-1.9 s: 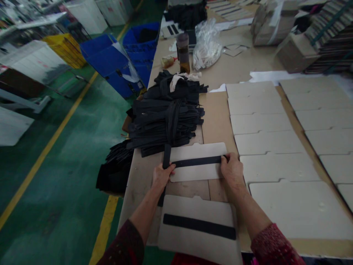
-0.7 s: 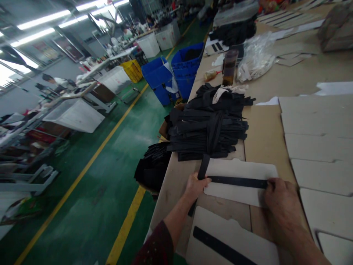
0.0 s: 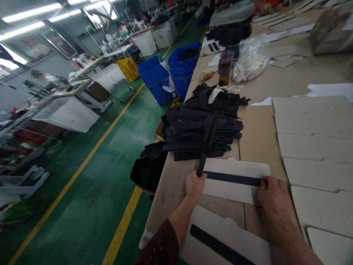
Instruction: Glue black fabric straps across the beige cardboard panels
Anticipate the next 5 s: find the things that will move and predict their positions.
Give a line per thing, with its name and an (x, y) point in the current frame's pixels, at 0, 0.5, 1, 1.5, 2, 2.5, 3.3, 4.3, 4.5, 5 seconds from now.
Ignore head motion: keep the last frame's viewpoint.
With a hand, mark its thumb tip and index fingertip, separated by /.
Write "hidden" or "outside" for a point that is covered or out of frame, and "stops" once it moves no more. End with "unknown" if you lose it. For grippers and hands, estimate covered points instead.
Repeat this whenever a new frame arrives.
beige cardboard panel: (234, 180) (234, 181) (232, 179) (231, 179) (230, 178) (231, 178) (222, 242) (208, 202) (212, 208) (213, 208)
black fabric strap: (233, 179) (233, 179) (232, 178) (231, 177) (231, 177) (231, 178) (223, 247) (212, 209) stops
black fabric strap: (200, 169) (201, 168) (208, 170) (204, 167) (203, 166) (201, 167) hidden (174, 194) (200, 234) outside
left hand: (205, 174)/(202, 174) (205, 174)/(200, 173) (205, 175)/(206, 174) (211, 175)/(205, 172) (209, 174)/(199, 169) (207, 174)/(197, 169) unknown
right hand: (264, 181)/(262, 179) (263, 181)/(262, 179) (263, 180)/(261, 179) (259, 180)/(260, 178) (263, 179)/(267, 177) (261, 178)/(263, 181) outside (259, 235)/(260, 221) outside/(256, 257) outside

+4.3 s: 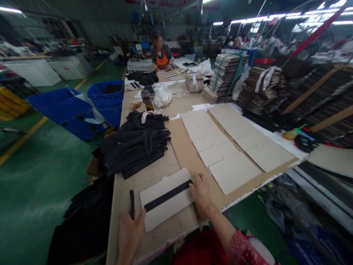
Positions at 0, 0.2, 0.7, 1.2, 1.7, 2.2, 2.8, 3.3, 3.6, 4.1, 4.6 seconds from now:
black fabric strap: hidden hidden (213, 183) (232, 181) (238, 170) (235, 168) stops
black fabric strap: (132, 208) (161, 211) (205, 187) (219, 184) (218, 176) (213, 173) stops
left hand: (144, 210)/(139, 211) (163, 214)/(166, 219) (214, 189)/(213, 195) (225, 192)/(225, 196) (225, 179)/(223, 182) (223, 175)/(219, 180) (223, 176)/(217, 180) (221, 176)/(216, 180) (221, 175)/(216, 180) (222, 177)/(219, 180) (221, 175)/(219, 177)
right hand: (193, 185)/(192, 178) (195, 190)/(192, 194) (217, 175)/(211, 173) (241, 170)/(243, 175) (252, 161)/(253, 166) (249, 159)/(248, 162) (249, 160)/(248, 162) (248, 160)/(248, 161) (248, 160)/(248, 161) (248, 159)/(249, 159) (248, 161)/(248, 162)

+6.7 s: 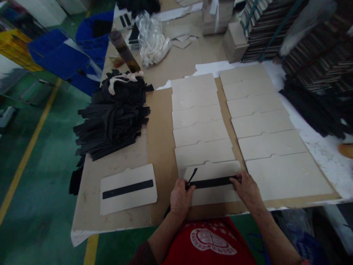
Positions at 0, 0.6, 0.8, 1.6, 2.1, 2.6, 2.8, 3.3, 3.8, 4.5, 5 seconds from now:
beige cardboard panel: (213, 183) (211, 182) (212, 188) (135, 194) (132, 190) stops
black fabric strap: (213, 183) (212, 180) (212, 186) (134, 191) stops
black fabric strap: (190, 180) (178, 187) (176, 187) (74, 217) (169, 179) (184, 199) (180, 194) (198, 211) (200, 191) (201, 187) (200, 187)
beige cardboard panel: (205, 153) (205, 153) (205, 153) (205, 153) (204, 160) (204, 181) (199, 190) stops
left hand: (192, 186)/(188, 185) (179, 192)/(178, 189) (182, 196)/(179, 191) (92, 211)/(93, 212) (167, 187)/(170, 178) (177, 208)/(179, 194) (180, 205)/(185, 210) (185, 225)/(186, 233) (178, 200)/(178, 201) (178, 196)/(178, 197) (179, 195)/(178, 197)
right hand: (231, 177)/(236, 177) (236, 182)/(240, 176) (235, 183)/(242, 180) (151, 185)/(155, 183) (222, 166)/(228, 159) (229, 187)/(230, 180) (223, 192)/(220, 190) (215, 197)/(216, 199) (226, 185)/(228, 183) (225, 180)/(227, 178) (225, 179)/(227, 178)

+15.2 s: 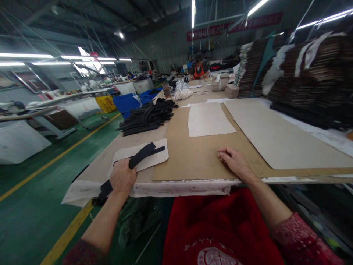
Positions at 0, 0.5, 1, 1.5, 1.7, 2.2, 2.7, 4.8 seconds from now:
beige cardboard panel: (211, 126) (211, 126) (211, 126) (209, 127) (209, 129) (211, 165) (212, 169) (212, 169)
bunch of black fabric straps: (130, 165) (128, 166) (148, 133) (190, 134) (191, 136) (181, 161) (192, 170) (169, 184)
left hand: (132, 165)/(131, 160) (127, 168)/(128, 161) (154, 134)/(155, 135) (195, 123)/(193, 125) (196, 124)/(194, 127) (185, 170)/(183, 164) (199, 175)/(204, 186) (182, 192)/(186, 189)
right hand: (221, 153)/(218, 152) (219, 154)/(215, 156) (222, 153)/(218, 151) (227, 127)/(226, 125) (224, 129)/(226, 129) (238, 175)/(238, 162) (218, 160)/(212, 157) (233, 157)/(234, 159)

